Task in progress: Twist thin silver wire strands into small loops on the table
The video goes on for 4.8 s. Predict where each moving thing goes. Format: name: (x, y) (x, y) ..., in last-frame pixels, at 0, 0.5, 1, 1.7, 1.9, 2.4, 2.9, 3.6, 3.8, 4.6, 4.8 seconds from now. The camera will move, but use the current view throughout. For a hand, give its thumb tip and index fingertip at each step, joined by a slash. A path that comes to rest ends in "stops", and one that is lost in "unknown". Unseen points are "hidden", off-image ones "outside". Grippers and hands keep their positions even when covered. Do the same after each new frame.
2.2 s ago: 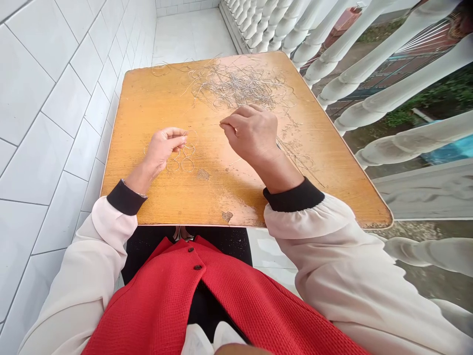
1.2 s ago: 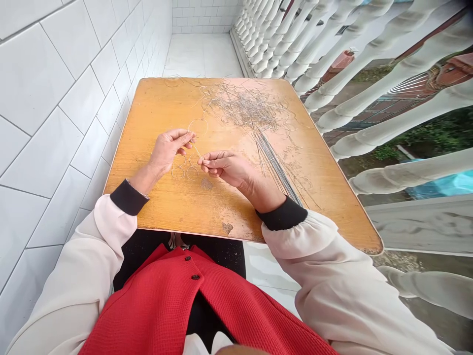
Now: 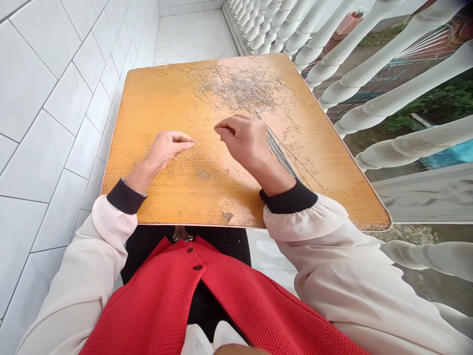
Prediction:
thin silver wire strand: (197, 144) (200, 144) (207, 147) (208, 154) (207, 154) (204, 153) (201, 152) (198, 142) (202, 136) (208, 139) (212, 142)
left hand: (195, 145)/(194, 146) (200, 141)/(195, 146) (206, 150)/(203, 153) (202, 156)/(205, 161) (200, 155)/(204, 161) (202, 157)/(205, 161) (198, 155)/(198, 154) (194, 140)/(195, 138) (197, 135)/(196, 135) (186, 150)/(191, 154) (191, 161)/(191, 169)
right hand: (217, 127)/(210, 134) (209, 128)/(211, 132) (208, 127)/(206, 129) (206, 139)/(202, 124) (209, 141)/(198, 129) (214, 150)/(198, 152) (212, 147)/(192, 145) (196, 140)/(200, 146) (197, 136)/(201, 146) (227, 108)/(224, 119) (229, 106)/(225, 115)

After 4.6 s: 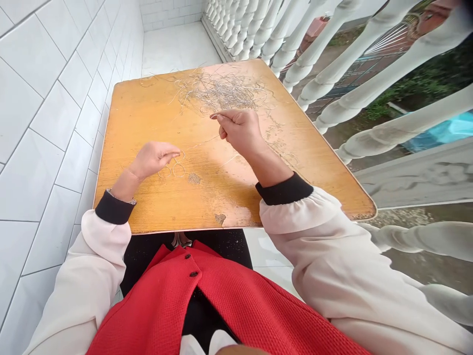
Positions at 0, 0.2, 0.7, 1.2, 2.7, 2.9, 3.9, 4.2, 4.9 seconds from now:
thin silver wire strand: (195, 144) (199, 147) (193, 145) (199, 135) (182, 145) (179, 148) (178, 144) (183, 142) (186, 140)
left hand: (176, 156)/(180, 160) (181, 167)/(182, 174) (193, 146)/(180, 163) (204, 134)/(193, 145) (183, 132)/(186, 136) (175, 123)/(176, 130) (168, 121)/(168, 127) (175, 132)/(177, 136) (180, 138)/(183, 142)
right hand: (210, 114)/(208, 124) (212, 112)/(209, 121) (200, 129)/(195, 130) (197, 134)/(188, 132) (179, 148)/(182, 154) (183, 151)/(182, 157) (188, 148)/(184, 149) (197, 138)/(201, 140) (204, 117)/(199, 132)

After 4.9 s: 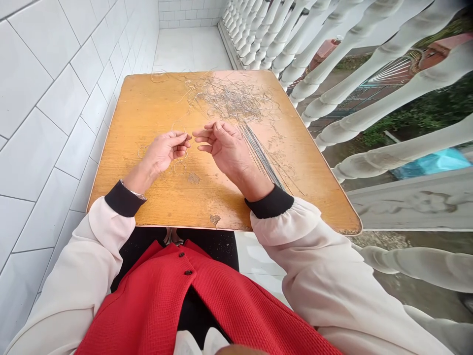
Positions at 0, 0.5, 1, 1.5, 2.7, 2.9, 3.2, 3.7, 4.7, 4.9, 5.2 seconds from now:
left hand: (185, 135)/(188, 139) (185, 132)/(187, 136) (184, 128)/(185, 135) (197, 139)/(196, 144) (202, 140)/(190, 146) (200, 141)/(189, 144) (193, 133)/(192, 143) (187, 128)/(187, 139) (190, 122)/(186, 140) (192, 131)/(187, 142) (193, 135)/(186, 144)
right hand: (212, 117)/(205, 131) (203, 122)/(201, 135) (200, 126)/(201, 134) (193, 134)/(200, 144) (199, 141)/(189, 141) (200, 141)/(189, 142) (192, 139)/(191, 141) (186, 145)/(188, 157) (190, 137)/(192, 149) stops

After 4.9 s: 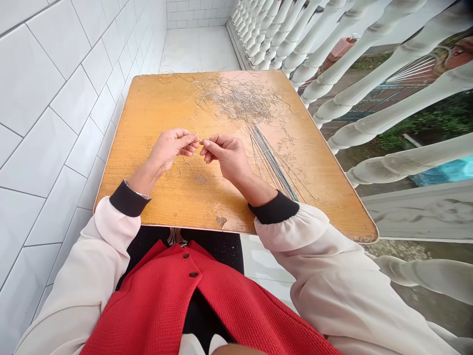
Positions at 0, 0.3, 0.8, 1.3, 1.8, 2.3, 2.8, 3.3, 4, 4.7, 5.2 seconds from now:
thin silver wire strand: (198, 140) (199, 140) (192, 143) (187, 147) (191, 150) (204, 149) (206, 153) (206, 157) (212, 150) (212, 147) (209, 148)
left hand: (201, 131)/(195, 142) (201, 135)/(194, 144) (193, 130)/(192, 138) (192, 132)/(188, 140) (194, 133)/(189, 141) (205, 150)/(198, 155) (202, 158)/(203, 157) (202, 162)/(205, 163) (208, 162)/(208, 159) (209, 159)/(208, 156) (209, 153)/(205, 151)
right hand: (198, 137)/(203, 150) (197, 137)/(202, 149) (188, 147)/(193, 155) (186, 158)/(190, 160) (189, 160)/(194, 161) (197, 135)/(204, 145) (201, 133)/(209, 148) (198, 138)/(208, 150) (210, 123)/(218, 138) (210, 123)/(216, 139) (201, 134)/(205, 145)

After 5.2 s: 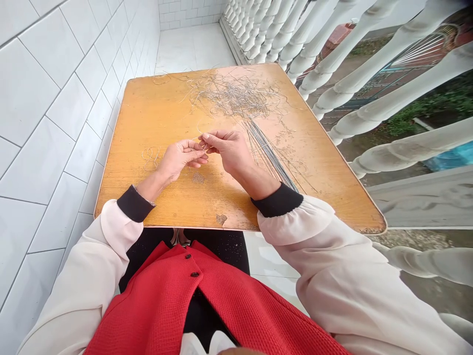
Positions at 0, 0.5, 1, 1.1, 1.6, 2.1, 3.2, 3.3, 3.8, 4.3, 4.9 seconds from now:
thin silver wire strand: (205, 147) (193, 143) (188, 149) (187, 149) (191, 149) (197, 142) (200, 136) (201, 137) (201, 137) (200, 133) (194, 143)
left hand: (205, 152)/(202, 151) (193, 130)/(190, 138) (188, 138)/(186, 140) (188, 138)/(186, 140) (190, 144)/(190, 143) (190, 148)/(194, 150) (197, 137)/(199, 143) (199, 138)/(202, 146) (205, 133)/(199, 150) (203, 132)/(202, 146) (191, 134)/(191, 139)
right hand: (196, 134)/(201, 144) (199, 146)/(202, 151) (192, 153)/(196, 157) (191, 152)/(194, 157) (188, 148)/(192, 154) (202, 143)/(196, 148) (204, 133)/(202, 137) (203, 134)/(201, 137) (200, 131)/(201, 139) (205, 131)/(203, 139) (194, 132)/(197, 148)

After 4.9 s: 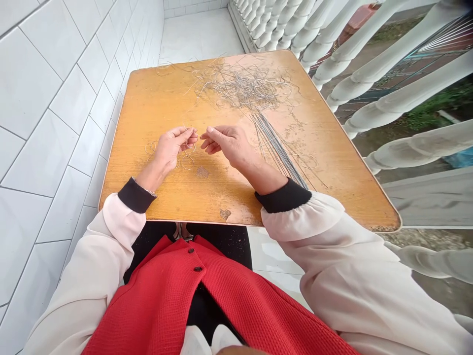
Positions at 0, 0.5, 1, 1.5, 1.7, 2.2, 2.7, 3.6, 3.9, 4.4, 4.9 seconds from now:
thin silver wire strand: (198, 136) (193, 136) (190, 135) (194, 131) (196, 132) (199, 134) (197, 133) (200, 137) (198, 133) (198, 139) (198, 146)
left hand: (195, 127)/(195, 133) (189, 125)/(192, 128) (188, 125)/(190, 128) (193, 126)/(194, 130) (194, 124)/(197, 127) (196, 134)/(198, 137) (195, 135)/(195, 140) (196, 137)/(198, 142) (195, 134)/(196, 139) (194, 144)/(198, 140) (194, 147)/(196, 142)
right hand: (198, 124)/(201, 141) (192, 143)/(195, 145) (187, 143)/(191, 141) (197, 134)/(197, 137) (195, 135)/(199, 141) (202, 134)/(204, 138) (196, 131)/(202, 141) (199, 138)/(206, 141) (196, 133)/(203, 139) (197, 144)/(200, 137) (197, 150)/(203, 150)

